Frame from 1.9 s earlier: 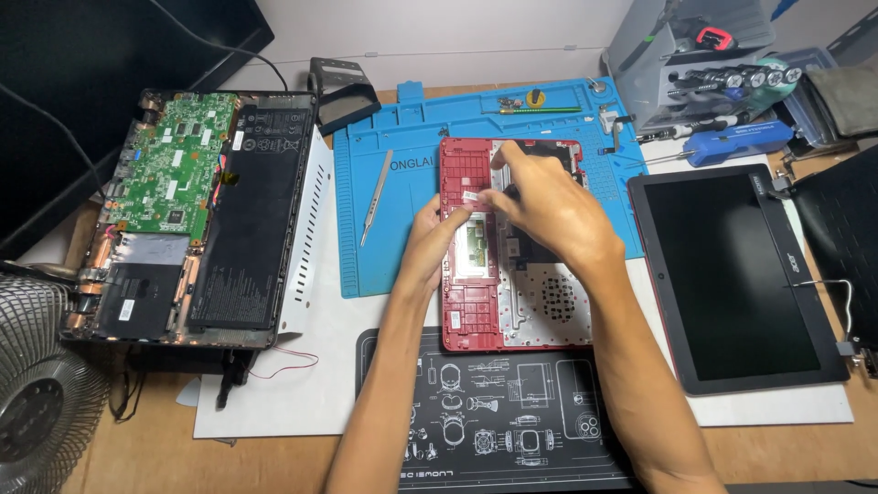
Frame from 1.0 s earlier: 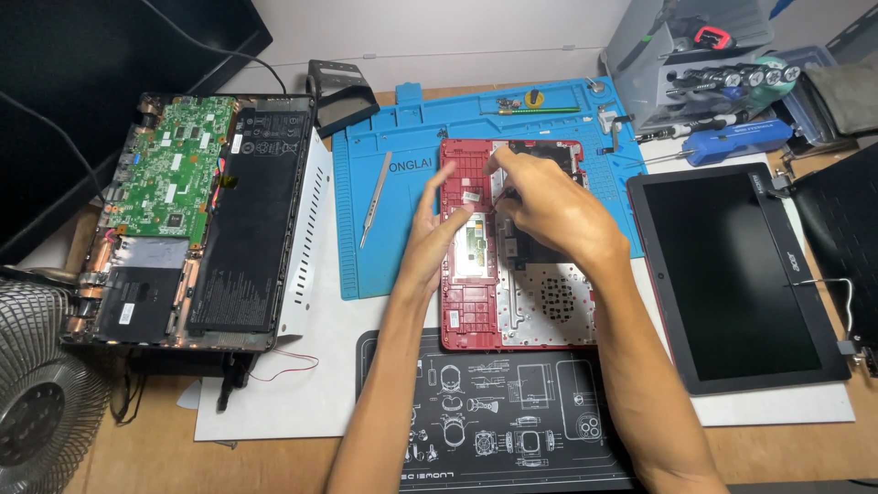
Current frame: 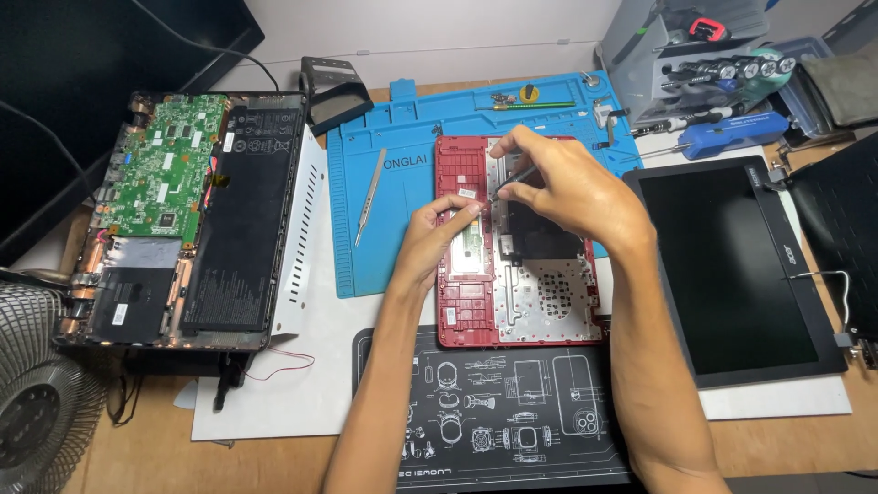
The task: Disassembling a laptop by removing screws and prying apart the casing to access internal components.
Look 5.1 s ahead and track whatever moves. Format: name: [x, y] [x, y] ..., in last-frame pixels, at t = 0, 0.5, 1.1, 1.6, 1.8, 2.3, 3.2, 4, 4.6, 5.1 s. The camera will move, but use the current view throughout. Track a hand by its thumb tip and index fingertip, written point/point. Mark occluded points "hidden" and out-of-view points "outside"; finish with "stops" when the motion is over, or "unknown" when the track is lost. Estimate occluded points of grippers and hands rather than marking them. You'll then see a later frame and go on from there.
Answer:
red laptop top case: [516, 240] [516, 241] [515, 255] stops
black and silver precision screwdriver: [517, 178] [551, 166] [652, 135] [659, 136] [666, 137] [675, 137] [664, 136] [541, 205] [462, 249] [460, 267]
left hand: [477, 205]/[478, 198] [471, 201]/[470, 198] [439, 205]/[437, 216] [426, 205]/[427, 214] [471, 180]/[466, 189] [525, 134]/[536, 140] [524, 135]/[550, 131] [447, 226]/[451, 220] [472, 252]/[479, 248] [450, 243]/[457, 239]
right hand: [503, 197]/[495, 156] [537, 181]/[534, 147] [628, 146]/[635, 123] [630, 146]/[639, 123] [637, 144]/[647, 122] [649, 149]/[659, 124] [639, 147]/[646, 120] [487, 269]/[499, 263] [491, 277]/[494, 273] [482, 277]/[484, 261]

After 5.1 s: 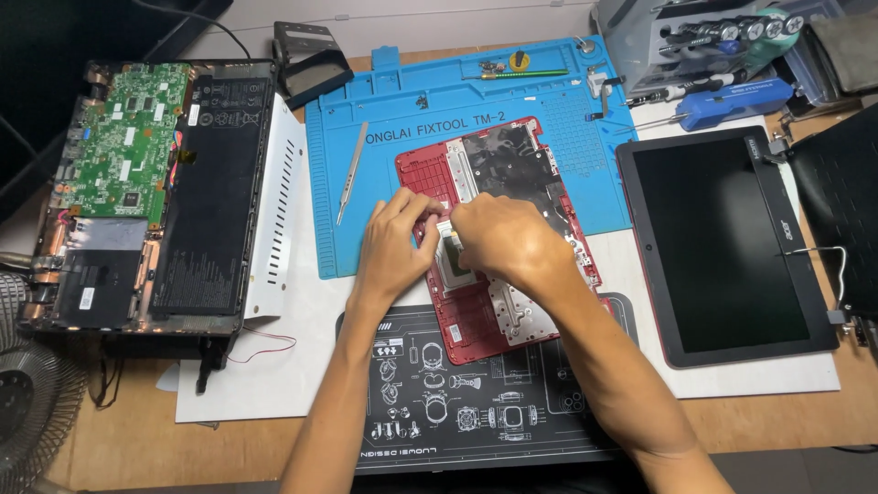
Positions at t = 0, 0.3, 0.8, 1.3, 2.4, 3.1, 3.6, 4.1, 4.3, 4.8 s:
black and silver precision screwdriver: [445, 246] [443, 257] [445, 260] [458, 266] [457, 246] [455, 243] [447, 260] [435, 206] [400, 187] [400, 187]
left hand: [435, 221]/[442, 216] [467, 282]/[468, 273] [482, 285]/[476, 263] [496, 291]/[487, 266] [434, 268]/[476, 198] [440, 268]/[477, 212] [475, 278]/[472, 266] [435, 210]/[438, 191] [400, 195]/[398, 178] [396, 192]/[399, 177]
right hand: [468, 256]/[470, 239] [470, 267]/[463, 246] [464, 239]/[490, 251] [483, 268]/[479, 244] [483, 274]/[479, 257] [475, 277]/[468, 254] [481, 270]/[470, 246] [460, 187]/[471, 171] [474, 141]/[473, 140] [451, 167]/[451, 157]

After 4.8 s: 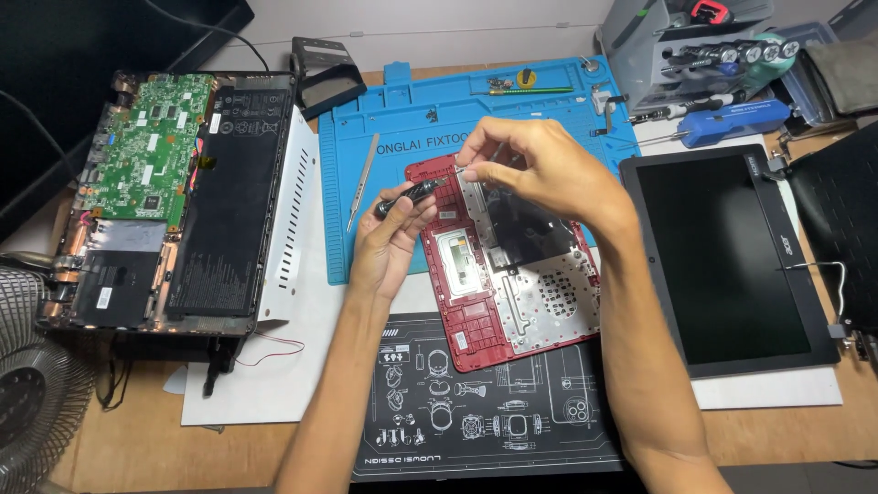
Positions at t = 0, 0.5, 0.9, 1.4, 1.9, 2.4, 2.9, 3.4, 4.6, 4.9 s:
right hand: [464, 178]/[465, 168] [479, 161]/[481, 159] [584, 108]/[586, 118] [606, 121]/[601, 119] [561, 119]/[557, 117] [572, 113]/[560, 110] [577, 120]/[559, 118] [577, 123]/[557, 118] [576, 124]/[554, 117] [579, 121]/[557, 109]

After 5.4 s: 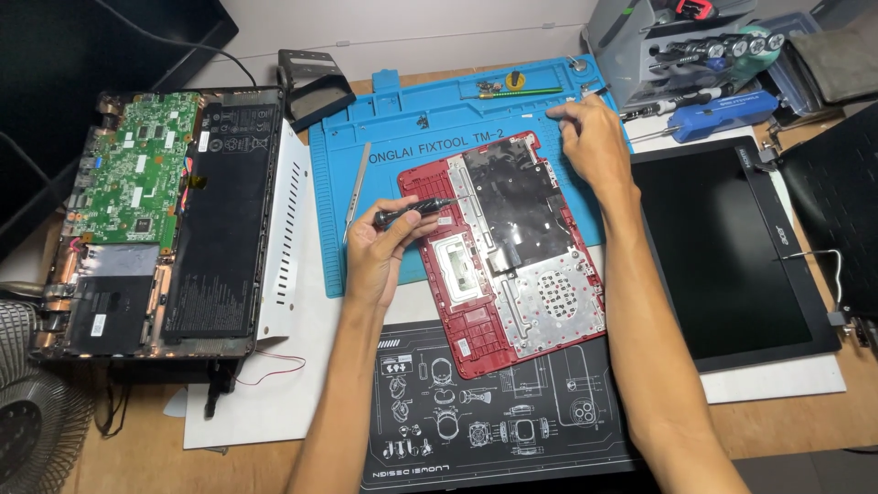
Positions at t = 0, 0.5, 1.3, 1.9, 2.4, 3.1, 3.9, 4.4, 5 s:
red laptop top case: [503, 252] [503, 252] [503, 252] [503, 252] [503, 252] [507, 250] [512, 227] [511, 230] [510, 235]
black and silver precision screwdriver: [414, 210] [415, 210] [421, 211] [448, 211] [448, 225] [450, 219] [495, 126] [553, 97] [557, 109]
left hand: [417, 215]/[414, 202] [417, 215]/[415, 201] [428, 213]/[420, 203] [408, 237]/[406, 237] [421, 279]/[414, 269] [460, 271]/[418, 244] [463, 233]/[452, 198] [426, 197]/[466, 190] [441, 210]/[464, 200]
right hand: [569, 125]/[548, 116] [568, 122]/[546, 115] [470, 160]/[464, 157] [461, 227]/[459, 216] [466, 243]/[448, 236] [468, 239]/[449, 228] [496, 148]/[498, 161] [541, 130]/[564, 134] [544, 138]/[562, 144]

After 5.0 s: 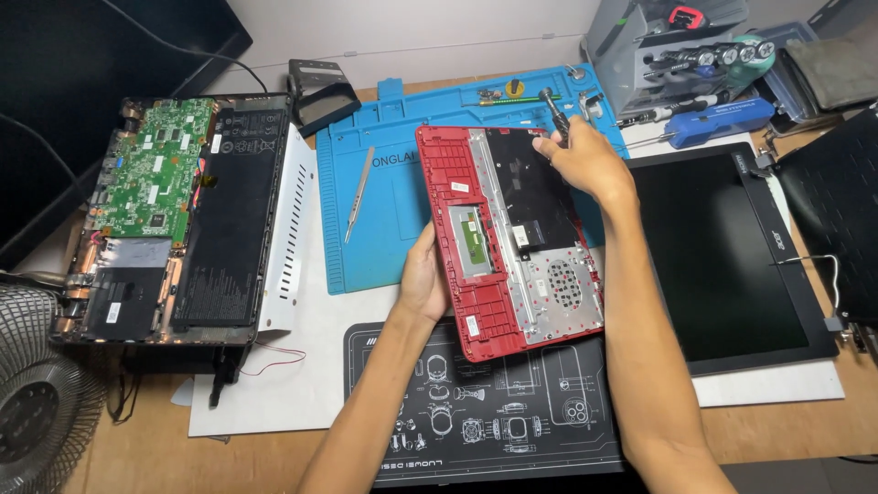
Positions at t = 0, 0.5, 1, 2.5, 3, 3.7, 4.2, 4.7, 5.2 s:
red laptop top case: [510, 239] [507, 242] [510, 244] [487, 238] stops
black and silver precision screwdriver: [557, 117] [560, 113] [562, 112] [545, 121] [542, 125] [468, 154] [407, 190] [354, 224] [396, 178]
silver touchpad with green circuit board: [471, 242] [471, 251] [473, 274] [389, 244] [403, 247] [408, 249] [332, 210] [218, 215] [204, 217]
left hand: [442, 213]/[465, 203] [445, 210]/[473, 214] [419, 212]/[455, 234] [402, 213]/[406, 205] [419, 217]/[415, 184] [386, 205]/[412, 193] [295, 219]/[276, 192] [222, 241]/[156, 220] [205, 231]/[115, 229]
right hand: [544, 144]/[562, 150] [540, 140]/[557, 143] [542, 140]/[559, 141] [535, 151]/[550, 149] [526, 149]/[548, 152] [474, 168]/[477, 179] [381, 204]/[388, 186] [319, 247]/[295, 201] [366, 194]/[345, 156]

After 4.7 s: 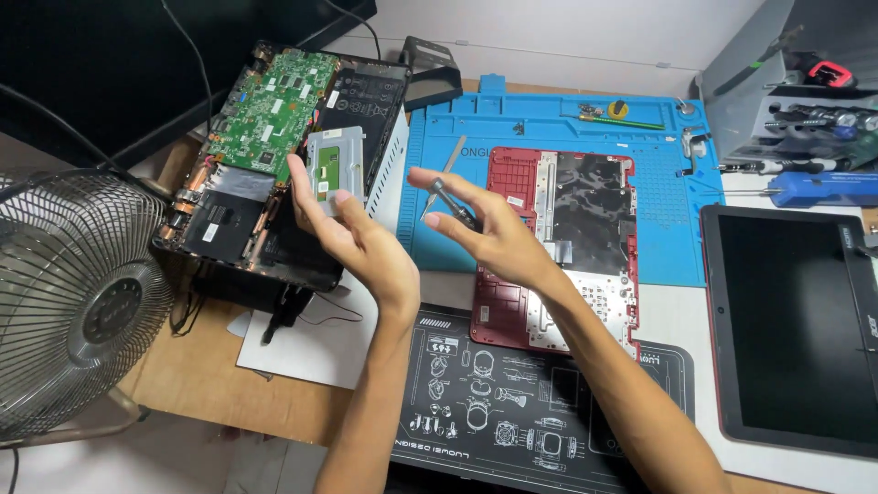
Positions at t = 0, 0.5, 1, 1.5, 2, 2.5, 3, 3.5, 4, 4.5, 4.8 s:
black and silver precision screwdriver: [458, 207] [509, 172] [517, 166] [502, 185] [548, 163] [625, 182] [639, 191] [652, 190] [656, 182] stops
left hand: [334, 193]/[284, 159] [324, 180]/[249, 160] [371, 178]/[367, 144] [349, 194]/[342, 172] [446, 180]/[453, 169] [514, 201]/[517, 194] [510, 213]/[513, 203] [511, 215]/[512, 206] [507, 212]/[510, 208] stops
right hand: [422, 220]/[408, 172] [477, 181]/[465, 140] [484, 174]/[473, 137] [466, 192]/[452, 168] [535, 169]/[531, 176] [622, 195]/[624, 211] [629, 207]/[635, 225] [638, 204]/[640, 218] [643, 198]/[649, 204] [648, 198]/[645, 213] [647, 194]/[642, 218]

